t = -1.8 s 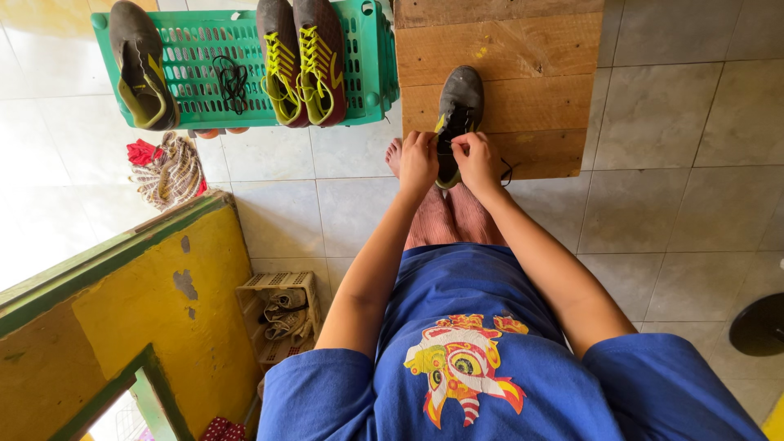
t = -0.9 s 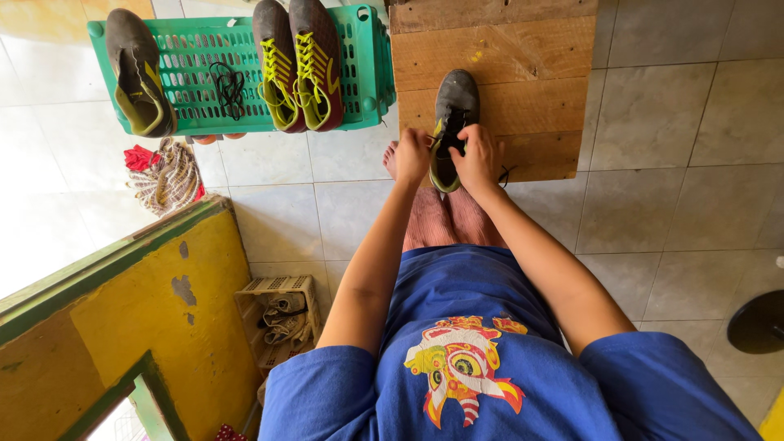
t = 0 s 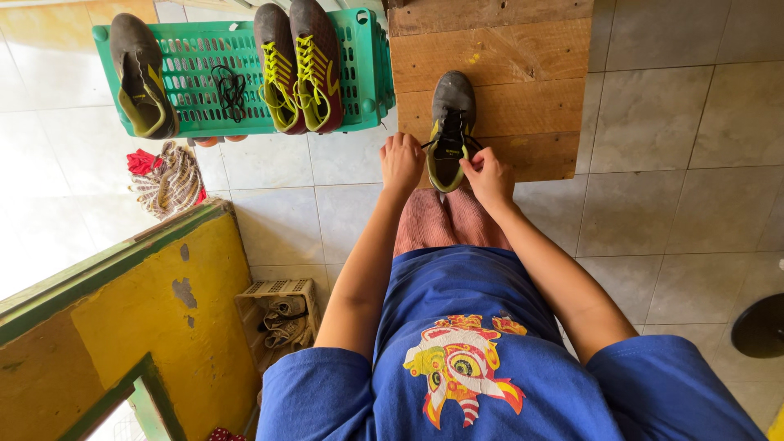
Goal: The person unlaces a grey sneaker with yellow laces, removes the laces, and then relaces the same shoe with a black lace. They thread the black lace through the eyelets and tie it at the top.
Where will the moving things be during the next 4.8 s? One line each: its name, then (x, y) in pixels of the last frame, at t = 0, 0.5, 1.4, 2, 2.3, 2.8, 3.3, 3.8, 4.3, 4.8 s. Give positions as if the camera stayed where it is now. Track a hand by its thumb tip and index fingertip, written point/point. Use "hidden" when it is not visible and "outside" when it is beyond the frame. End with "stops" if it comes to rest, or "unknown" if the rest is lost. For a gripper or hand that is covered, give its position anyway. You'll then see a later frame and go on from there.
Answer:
left hand: (418, 146)/(414, 145) (430, 145)/(428, 143) (416, 153)/(408, 149) (421, 146)/(416, 148) (415, 145)/(412, 148) (420, 117)/(438, 116) (433, 147)/(437, 126) (457, 164)/(457, 158) (455, 156)/(451, 157) (455, 155)/(450, 157)
right hand: (461, 161)/(476, 162) (462, 159)/(474, 151) (462, 157)/(475, 153) (467, 152)/(472, 155) (479, 141)/(485, 145) (439, 154)/(432, 155) (479, 153)/(476, 153) (466, 150)/(467, 163) (470, 151)/(470, 148) (469, 150)/(467, 152)

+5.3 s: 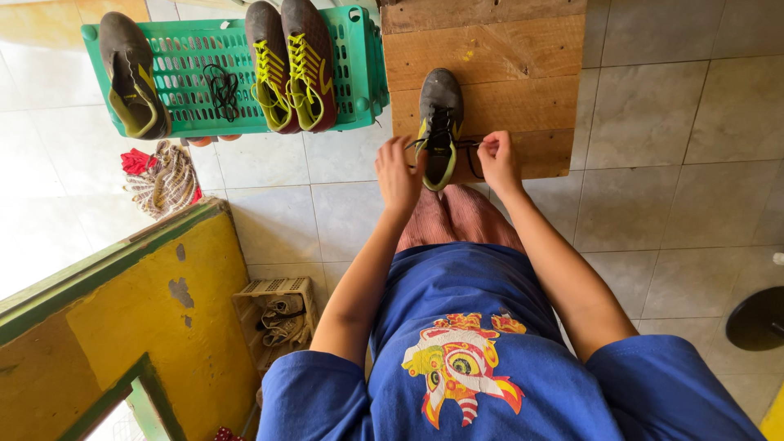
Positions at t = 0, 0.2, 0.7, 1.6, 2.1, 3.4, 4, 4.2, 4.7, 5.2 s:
black shoelace: (442, 135) (440, 134) (440, 131) (440, 131) (456, 140) (481, 134) (478, 139) (478, 139) (445, 129) (449, 130)
left hand: (418, 155)/(407, 141) (401, 164)/(403, 160) (427, 155)/(423, 142) (422, 152)/(418, 143) (422, 153)/(425, 136) (485, 141)/(477, 143) (481, 155)/(476, 155) (481, 159)/(476, 159) (426, 146)/(421, 141) (427, 147)/(426, 146)
right hand: (480, 142)/(484, 138) (464, 154)/(465, 143) (467, 155)/(471, 152) (466, 153)/(470, 151) (499, 172)/(503, 170) (520, 105)/(529, 110) (483, 123)/(475, 128) (488, 105)/(480, 97) (448, 146)/(448, 145) (441, 151)/(447, 153)

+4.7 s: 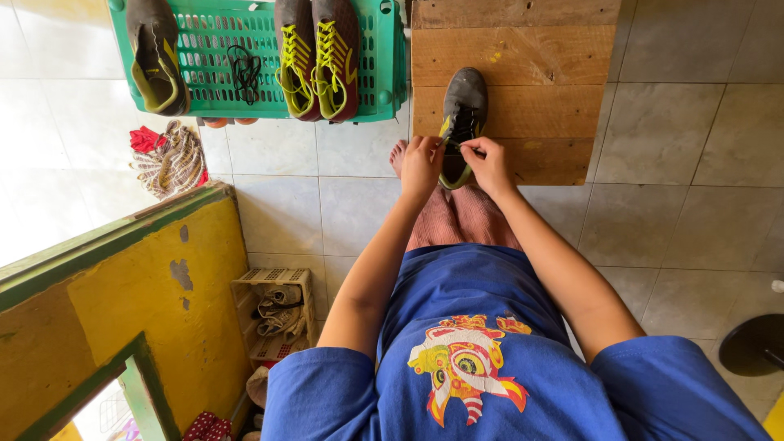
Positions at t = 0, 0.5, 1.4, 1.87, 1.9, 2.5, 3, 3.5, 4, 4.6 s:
left hand: (441, 145)/(437, 140) (442, 147)/(440, 146) (427, 147)/(425, 140) (420, 141)/(420, 139) (417, 139)/(417, 138) (420, 150)/(421, 146) (429, 150)/(427, 151) (439, 152)/(442, 145) (432, 148)/(428, 148) (447, 177)/(446, 179)
right hand: (463, 147)/(463, 146) (456, 151)/(461, 154) (473, 166)/(484, 150) (469, 170)/(498, 153) (469, 170)/(500, 152) (475, 160)/(484, 152) (489, 155)/(492, 153) (487, 151)/(488, 142) (490, 149)/(494, 148) (480, 174)/(482, 175)

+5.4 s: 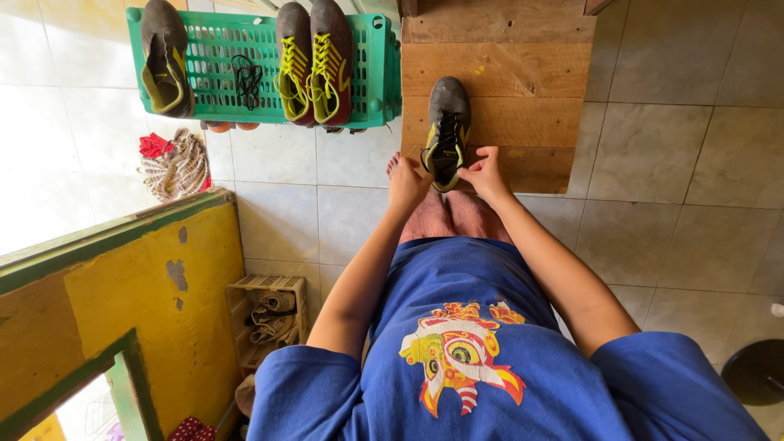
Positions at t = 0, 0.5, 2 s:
grey sneaker with yellow trim: (447, 134) (437, 119) (132, 75)
black shoelace: (447, 135) (438, 124) (155, 77)
left hand: (429, 171)/(416, 166) (437, 167)/(428, 176) (151, 125)/(148, 113)
right hand: (460, 169)/(476, 156) (445, 163)/(464, 151) (188, 115)/(204, 113)

